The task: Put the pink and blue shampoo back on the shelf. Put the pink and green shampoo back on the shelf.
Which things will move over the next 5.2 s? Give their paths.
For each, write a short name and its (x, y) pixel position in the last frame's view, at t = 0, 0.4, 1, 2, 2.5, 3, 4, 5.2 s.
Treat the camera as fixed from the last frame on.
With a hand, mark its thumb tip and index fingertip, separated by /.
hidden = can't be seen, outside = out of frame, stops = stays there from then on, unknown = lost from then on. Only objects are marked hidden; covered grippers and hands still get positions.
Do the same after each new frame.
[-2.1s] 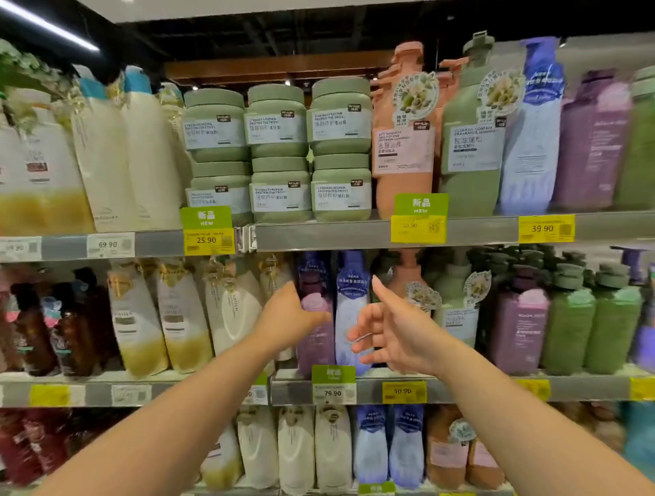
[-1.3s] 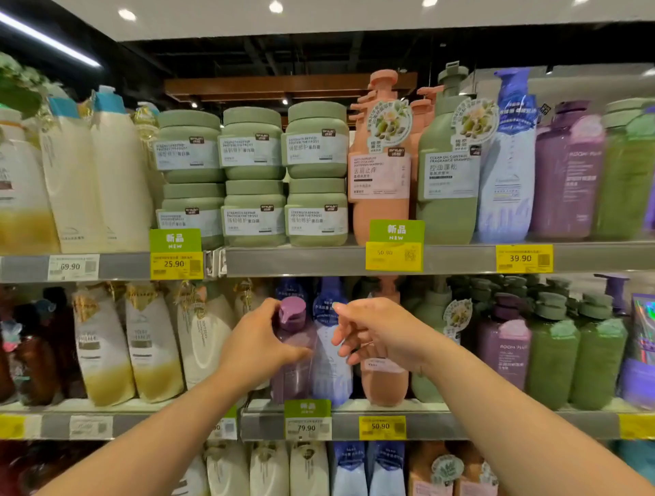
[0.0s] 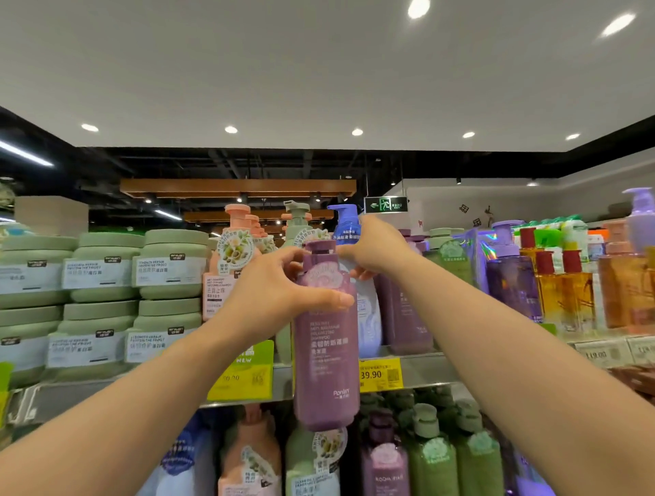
mauve pink shampoo bottle: (325, 341) (318, 319) (361, 276) (354, 299) (353, 292) stops
blue pump shampoo bottle: (360, 286) (364, 281) (455, 268) (406, 312) (269, 406) (82, 490) outside outside
peach pink pump shampoo bottle: (250, 465) (250, 465) (250, 465) (250, 465) (250, 465) (250, 465) (250, 465) outside
left hand: (353, 302)/(329, 269) (343, 278)/(321, 246) (393, 255)/(362, 218) (365, 257)/(350, 248) (288, 395)/(267, 351) outside/(84, 438) outside/(113, 481) outside/(256, 453)
right hand: (335, 249)/(350, 243) (343, 256)/(360, 232) (439, 210)/(447, 201) (386, 258)/(390, 245) (248, 348)/(256, 318) (106, 443)/(121, 408) (257, 434)/(267, 422) (231, 457)/(244, 432)

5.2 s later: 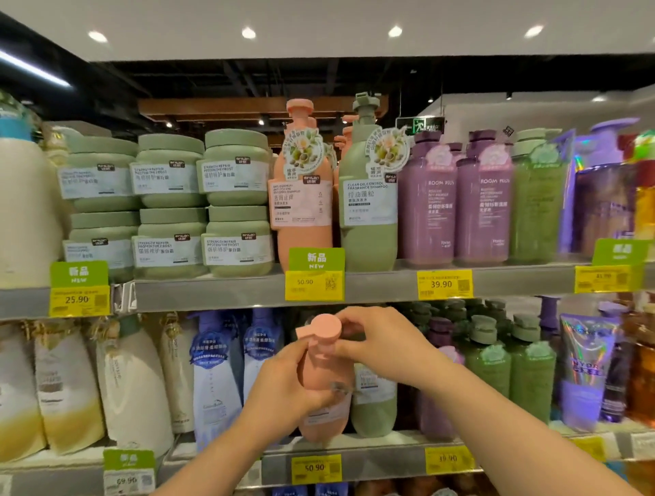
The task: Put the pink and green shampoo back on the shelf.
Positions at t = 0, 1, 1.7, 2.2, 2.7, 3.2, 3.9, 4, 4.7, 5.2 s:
peach pink pump shampoo bottle: (324, 380) (273, 236) (232, 232) (226, 254) (228, 256) (253, 193) (310, 165) (311, 177) (306, 194) (304, 192)
peach pink pump shampoo bottle: (302, 191) (308, 194) (343, 180) (318, 337) (307, 379) (318, 380) stops
left hand: (346, 393)/(333, 345) (287, 202)/(264, 164) (247, 208)/(238, 180) (240, 231)/(228, 206) (239, 239)/(227, 210) (267, 167)/(246, 136) (334, 140)/(311, 104) (335, 154)/(318, 127) (313, 177)/(291, 173) (350, 380)/(347, 355)
right hand: (317, 346)/(323, 328) (314, 167)/(322, 165) (338, 166)/(369, 120) (310, 350)/(323, 289) (304, 394)/(304, 344) (318, 368)/(331, 336) (367, 343)/(366, 324) (377, 337)/(376, 319) (389, 324)/(385, 324) (362, 339)/(384, 347)

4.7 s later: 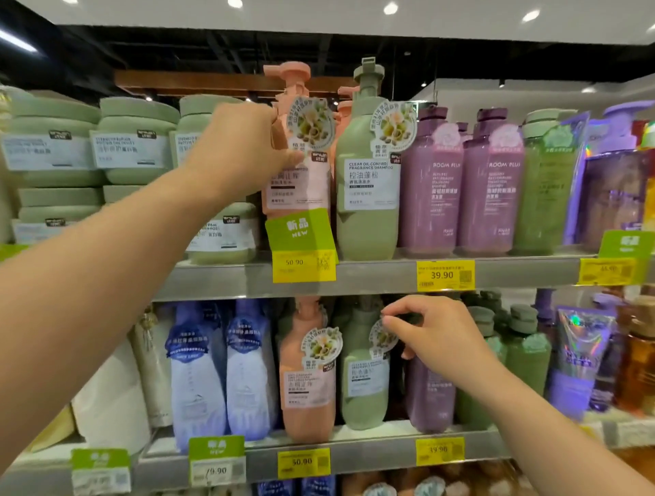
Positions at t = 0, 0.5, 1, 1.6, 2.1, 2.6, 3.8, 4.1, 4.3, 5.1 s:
peach pink pump shampoo bottle: (307, 374) (307, 374) (307, 374) (315, 374) (309, 375) (306, 375) (299, 361) (311, 179) (370, 63) (373, 169)
pale green pump shampoo bottle: (368, 169) (368, 169) (368, 169) (368, 169) (368, 169) (368, 172) (441, 151) (453, 256) (450, 322) (411, 353)
left hand: (305, 152)/(280, 146) (342, 376)/(339, 349) (357, 361)/(343, 316) (327, 352)/(286, 320) (328, 365)/(295, 353) (328, 366)/(294, 348) (327, 383)/(301, 321) (343, 212)/(337, 132) (413, 61)/(383, 15) (409, 147)/(355, 110)
right hand: (386, 317)/(381, 316) (355, 331)/(378, 339) (355, 330)/(373, 327) (356, 323)/(387, 332) (393, 222)/(401, 231) (331, 104)/(375, 119) (443, 51)/(468, 73) (455, 159)/(471, 167) (446, 234)/(456, 235) (396, 270)/(420, 278)

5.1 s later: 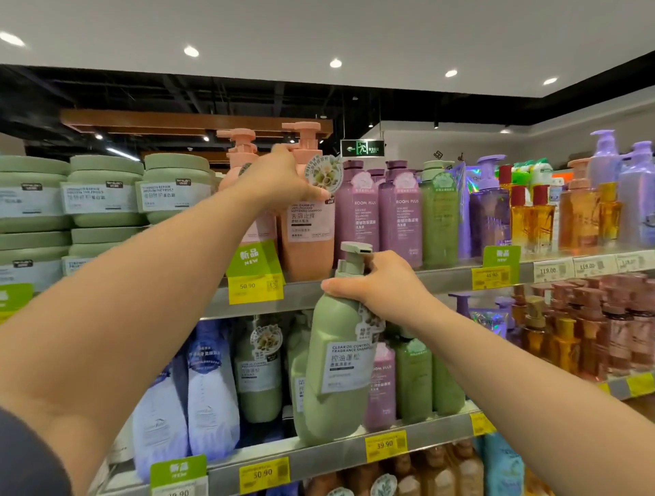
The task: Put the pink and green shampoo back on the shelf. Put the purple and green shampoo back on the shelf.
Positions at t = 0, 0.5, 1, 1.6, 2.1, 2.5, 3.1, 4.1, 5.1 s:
pale green pump shampoo bottle: (342, 350) (289, 355) (259, 382) (260, 391) (264, 388) (261, 381) stops
mauve purple shampoo bottle: (381, 384) (381, 384) (381, 384) (381, 384) (381, 384) (381, 384) (381, 384) (384, 373) (396, 373)
olive green shampoo bottle: (439, 215) (439, 215) (439, 215) (439, 215) (439, 215) (439, 215) (439, 215) (439, 215) (515, 198)
left hand: (331, 192)/(291, 164) (318, 195)/(293, 188) (286, 226)/(285, 206) (227, 337)/(228, 324) (255, 373)/(255, 364) (333, 397)/(330, 382) (387, 365)/(357, 355) (405, 367)/(364, 350) (422, 384)/(382, 344)
right hand: (322, 284)/(342, 289) (260, 305)/(293, 307) (228, 351)/(253, 344) (233, 345)/(268, 355) (260, 339)/(275, 337) (326, 348)/(320, 356) (413, 325)/(413, 332) (426, 210)/(451, 184) (493, 220)/(515, 185)

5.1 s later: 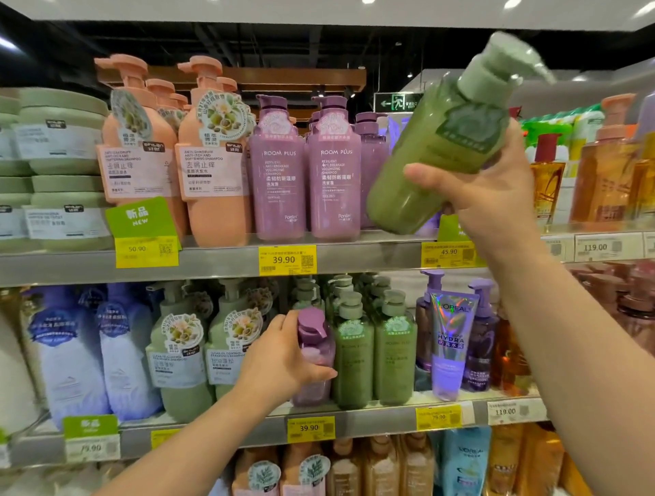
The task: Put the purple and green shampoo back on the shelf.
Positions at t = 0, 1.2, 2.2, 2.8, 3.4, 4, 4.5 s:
mauve purple shampoo bottle: (312, 358) (234, 367) (249, 370) (313, 287) (421, 142) (391, 171) (396, 170)
olive green shampoo bottle: (450, 143) (297, 356) (309, 354) stops
left hand: (340, 373)/(310, 323) (264, 353)/(230, 298) (276, 364)/(254, 304) (353, 281)/(319, 221) (474, 99)/(420, 80) (420, 135)/(361, 133) (420, 132)/(357, 127)
right hand: (412, 174)/(464, 125) (276, 377)/(292, 311) (287, 332)/(290, 293) (349, 250)/(335, 228) (414, 161)/(430, 83) (381, 170)/(402, 117) (435, 153)/(434, 148)

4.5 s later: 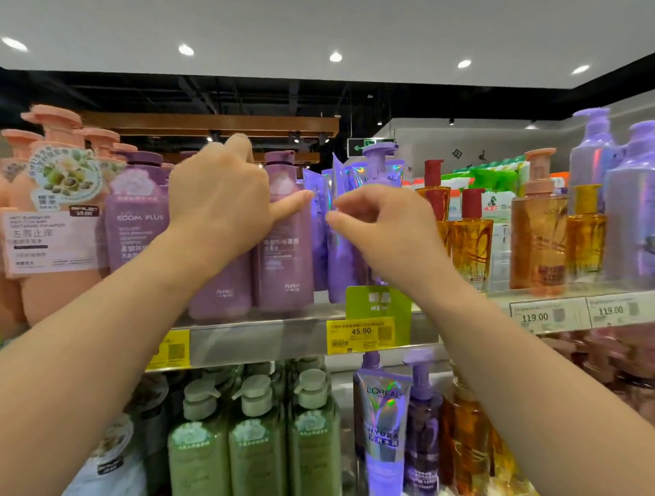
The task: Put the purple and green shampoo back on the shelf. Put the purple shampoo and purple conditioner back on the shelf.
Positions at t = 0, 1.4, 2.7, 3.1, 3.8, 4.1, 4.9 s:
dark purple pump bottle: (379, 220) (529, 212) (385, 447) (382, 449) (391, 457) stops
shiny purple conditioner tube: (385, 430) (393, 443) (367, 376) (390, 205) (362, 219) (354, 221) (353, 215)
left hand: (312, 191)/(247, 184) (406, 426)/(381, 372) (368, 321)/(353, 310) (396, 123)/(368, 122) (387, 157)/(381, 137) (373, 162)/(362, 139) (507, 343)/(484, 316)
right hand: (328, 215)/(331, 208) (528, 207)/(524, 172) (366, 427)/(386, 406) (360, 440)/(386, 404) (415, 430)/(419, 407) (443, 411)/(443, 404) (536, 445)/(542, 437)

